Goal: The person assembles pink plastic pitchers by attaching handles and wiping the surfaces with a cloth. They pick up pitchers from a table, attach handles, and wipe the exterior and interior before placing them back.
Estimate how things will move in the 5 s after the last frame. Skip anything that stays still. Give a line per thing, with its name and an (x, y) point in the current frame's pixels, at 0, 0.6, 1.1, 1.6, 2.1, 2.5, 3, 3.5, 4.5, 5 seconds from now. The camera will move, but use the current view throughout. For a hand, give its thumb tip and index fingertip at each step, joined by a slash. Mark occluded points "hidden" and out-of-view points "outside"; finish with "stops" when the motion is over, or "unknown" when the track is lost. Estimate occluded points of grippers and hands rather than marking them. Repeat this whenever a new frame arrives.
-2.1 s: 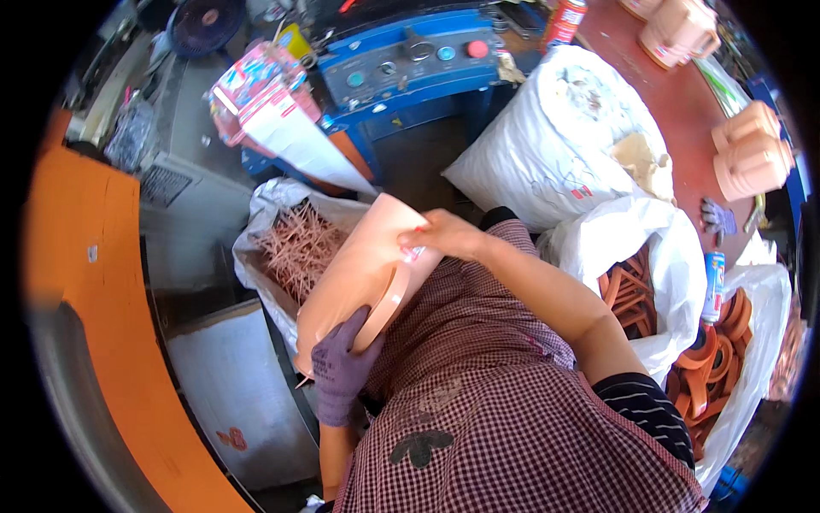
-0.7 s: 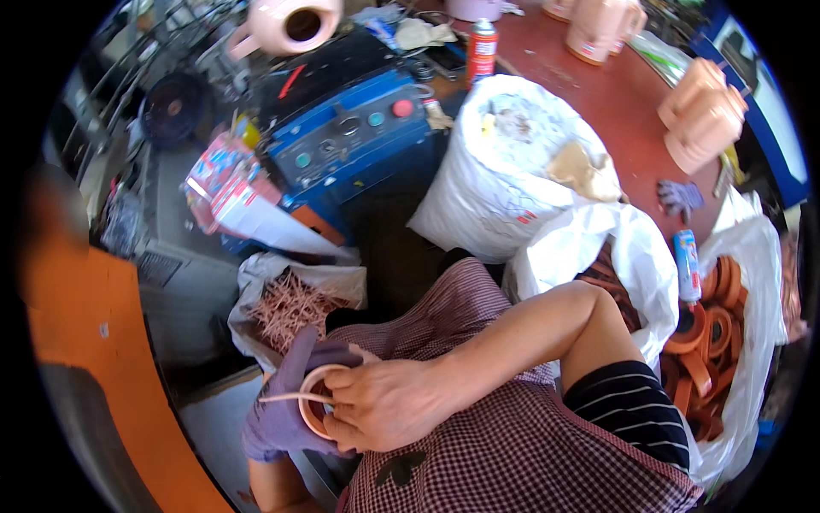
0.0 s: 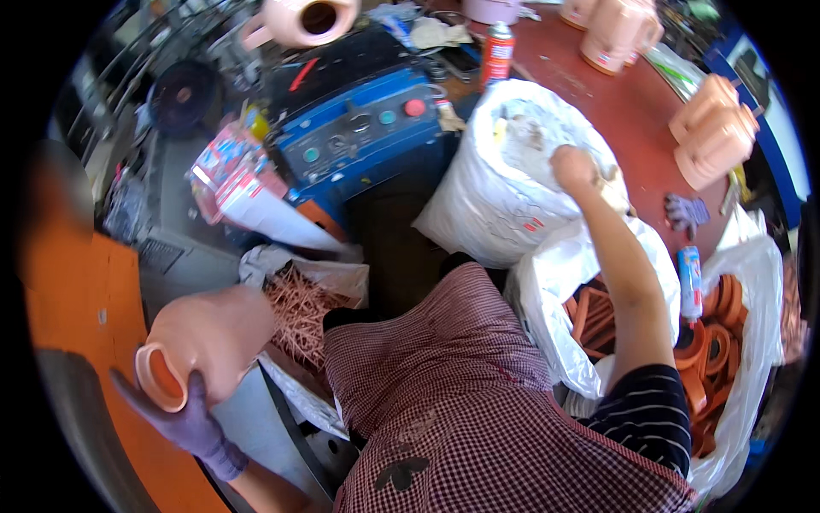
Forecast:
pink plastic pitcher: (209, 340) (297, 346) (300, 354) (313, 354) (311, 353) (315, 349) (316, 347) (316, 319) (317, 345) (328, 348)
orange machine door with window: (109, 391) (109, 391) (109, 391) (109, 391) (109, 391) (109, 391) (109, 391) (81, 408) outside outside
left hand: (186, 364)/(115, 364) (350, 327)/(270, 287) (385, 321)/(313, 281) (398, 318)/(330, 268) (397, 336)/(335, 281) (408, 332)/(340, 276) (383, 358)/(332, 278) unknown
right hand: (558, 156)/(564, 159) (376, 299)/(354, 276) (352, 331)/(346, 332) (366, 317)/(364, 315) (389, 331)/(385, 330) (386, 318)/(381, 321) (419, 324)/(406, 334) (379, 341)/(366, 336) (413, 331)/(400, 338) (425, 347)/(423, 346)

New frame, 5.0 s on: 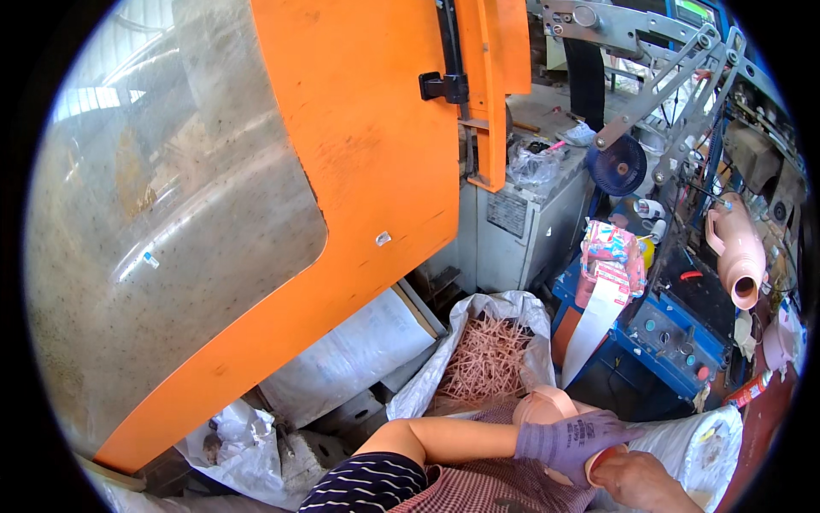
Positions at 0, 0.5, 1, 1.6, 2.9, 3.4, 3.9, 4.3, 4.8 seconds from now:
pink plastic pitcher: (560, 426) (565, 423) (573, 387) (655, 315) (743, 250) (741, 254) stops
pink plastic pitcher: (738, 250) (738, 250) (738, 250) (757, 398) outside outside outside (619, 507) (618, 496)
left hand: (602, 480)/(628, 454) (596, 473)/(628, 428) (578, 397)/(586, 320) (653, 337)/(622, 215) (729, 290)/(752, 278) (725, 276)/(752, 263) (729, 281)/(753, 257) (646, 472)/(680, 449) (629, 471)/(666, 419)
right hand: (604, 486)/(603, 485) (604, 482)/(594, 474) (727, 312)/(753, 275) (715, 457)/(739, 434) (658, 502)/(683, 489) (654, 488)/(675, 481) (650, 495)/(675, 488) unknown

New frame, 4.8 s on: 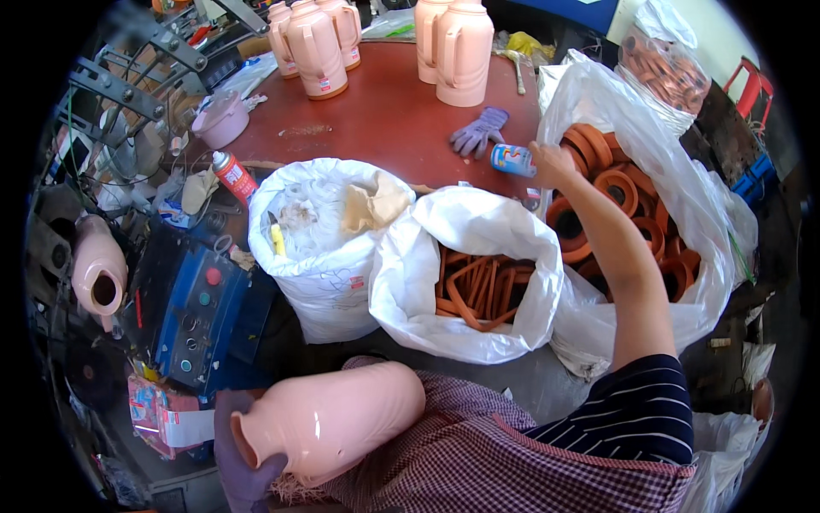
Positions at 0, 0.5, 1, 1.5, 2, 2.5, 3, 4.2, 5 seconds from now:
pink plastic pitcher: (329, 417) (324, 402) (318, 412) (289, 418) (288, 435) (279, 436) (289, 471) (313, 433) (370, 407)
blue spray can: (515, 160) (520, 119) stops
orange plastic base ring: (568, 231) (568, 231) (568, 231) (569, 238) (253, 378) (251, 381) (384, 405) hidden hidden
orange U-shaped handle: hidden hidden hidden hidden hidden hidden hidden (302, 192) (249, 298)
left hand: (284, 456)/(230, 395) (272, 446)/(224, 398) (243, 439)/(218, 409) (279, 482)/(260, 478) (296, 494)/(291, 476) (283, 508)/(268, 496) (215, 509)/(170, 471) (299, 467)/(221, 436) (251, 438)/(228, 405)
right hand: (535, 179)/(537, 154) (514, 116)/(514, 110) (581, 203)/(600, 205) (576, 212)/(572, 213) (282, 372)/(269, 337) (292, 390)/(271, 346) (355, 343)/(367, 348) (375, 234)/(391, 257) (342, 306)/(332, 333)

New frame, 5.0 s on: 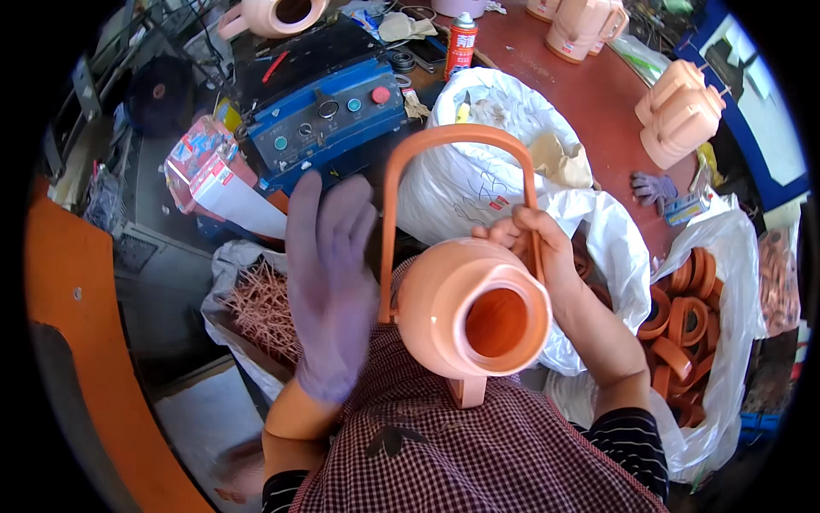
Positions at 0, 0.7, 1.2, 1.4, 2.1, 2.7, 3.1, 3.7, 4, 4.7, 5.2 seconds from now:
pink plastic pitcher: (471, 308) (491, 307) (461, 180) (497, 149) (618, 58) (601, 50) stops
pink plastic pitcher: (241, 468) (241, 468) (241, 468) (241, 468) (241, 468) (241, 468) (250, 477) (303, 498) (249, 457) (202, 324) (228, 311)
orange plastic base ring: hidden hidden hidden (371, 227) (583, 102) hidden hidden hidden hidden (572, 81) (572, 81)
orange U-shaped handle: (459, 135) (452, 140) (345, 45) (438, 134) (598, 24) hidden hidden hidden hidden hidden hidden
left hand: (381, 249)/(355, 201) (409, 225)/(434, 229) (359, 141)/(369, 118) (306, 128)/(320, 113) (330, 304)/(329, 292) (289, 338)/(292, 335) (257, 439)/(255, 442) (282, 508)/outside (235, 480)/(235, 477) (325, 347)/(317, 347) (350, 331)/(340, 315)
right hand: (533, 210)/(509, 223) (539, 204)/(527, 231) (511, 242)/(508, 235) (576, 195)/(565, 194) (635, 75)/(642, 85) (593, 71)/(593, 67) (579, 109)/(579, 108) (525, 114)/(525, 119) (428, 172)/(429, 170) (380, 268)/(365, 270) (383, 268)/(373, 279)

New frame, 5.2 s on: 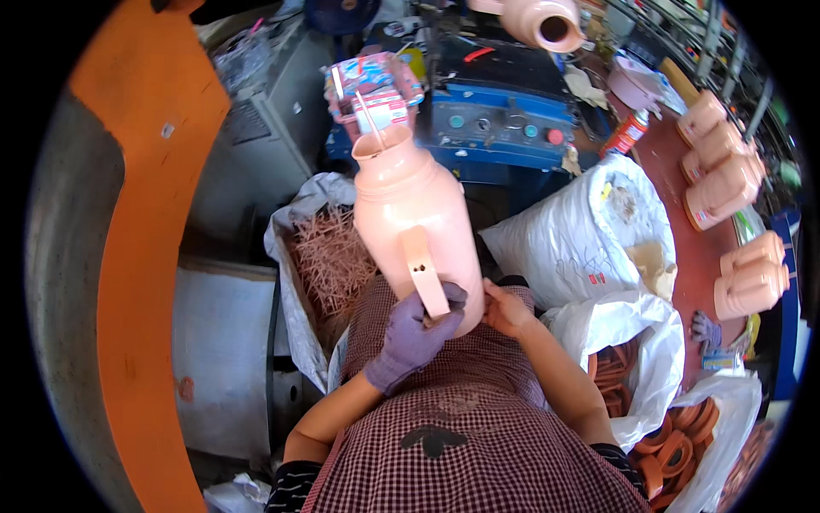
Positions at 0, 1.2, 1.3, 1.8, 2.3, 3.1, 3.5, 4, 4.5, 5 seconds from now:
pink plastic pitcher: (416, 233) (518, 200) (510, 196) (497, 181) (474, 213) (465, 233) (476, 230) (456, 238) (457, 251) (471, 248)
small crumpled stained rag: (570, 159) (570, 159) (561, 158) (603, 182) (481, 246) (482, 248) (552, 216) (475, 252) (481, 277) (520, 174)
left hand: (457, 314)/(455, 296) (452, 286)/(452, 271) (450, 285)/(448, 270) (460, 287)/(458, 271) (466, 302)/(465, 294) (467, 313)/(464, 299) (456, 320)/(457, 303) (461, 328)/(454, 312) (466, 337)/(460, 316) (461, 338)/(459, 316)
right hand: (483, 278)/(467, 282) (555, 160)/(559, 150) (554, 159)/(560, 150) (591, 185)/(593, 180) (501, 257)/(497, 244) (483, 258)/(481, 247) (544, 239)/(541, 231) (482, 257)/(479, 245) (480, 287)/(481, 273) (512, 178)/(512, 166)

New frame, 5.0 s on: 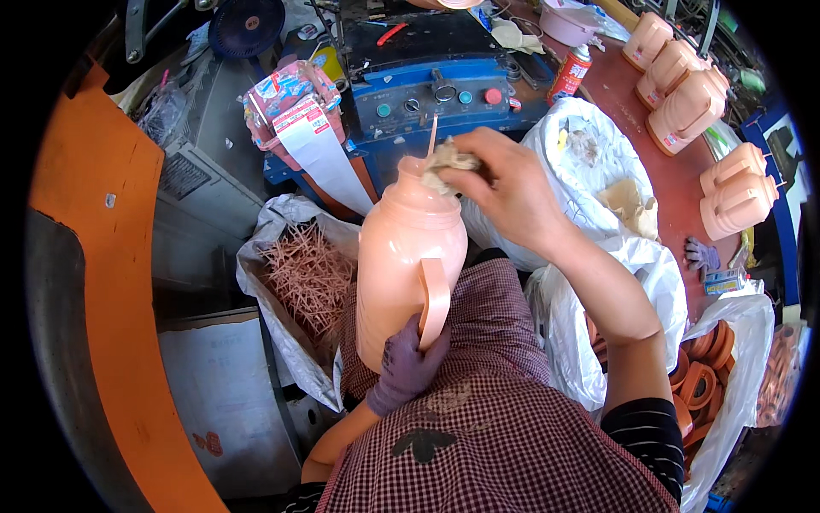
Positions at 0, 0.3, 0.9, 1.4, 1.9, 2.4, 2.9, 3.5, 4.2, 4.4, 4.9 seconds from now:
pink plastic pitcher: (410, 265) (413, 271) (381, 256) (396, 257) (399, 258) (378, 265) (336, 242) (367, 257) (390, 238) (394, 237) (385, 233)
small crumpled stained rag: (447, 167) (423, 187) (513, 174) (441, 179) (441, 146) (442, 112) hidden hidden hidden hidden hidden
beige cloth: (629, 209) (629, 209) (629, 209) (629, 209) (629, 209) hidden hidden hidden (616, 204) (618, 167) (574, 41)
left hand: (444, 335)/(438, 313) (439, 334)/(430, 318) (419, 328)/(414, 314) (432, 324)/(425, 308) (414, 320)/(410, 307) (439, 312)/(414, 290) (404, 297)/(394, 286) (413, 313)/(401, 296) (388, 290)/(386, 270) (392, 291)/(390, 272) (395, 292)/(386, 277)
right hand: (450, 163)/(449, 148) (417, 171)/(424, 163) (508, 169)/(503, 167) (454, 180)/(447, 167) (451, 178)/(444, 165) (453, 127)/(443, 121) (251, 485)/(200, 491) (447, 314)/(431, 312) (630, 212)/(638, 210) (633, 163)/(637, 159) (582, 55)/(583, 56)

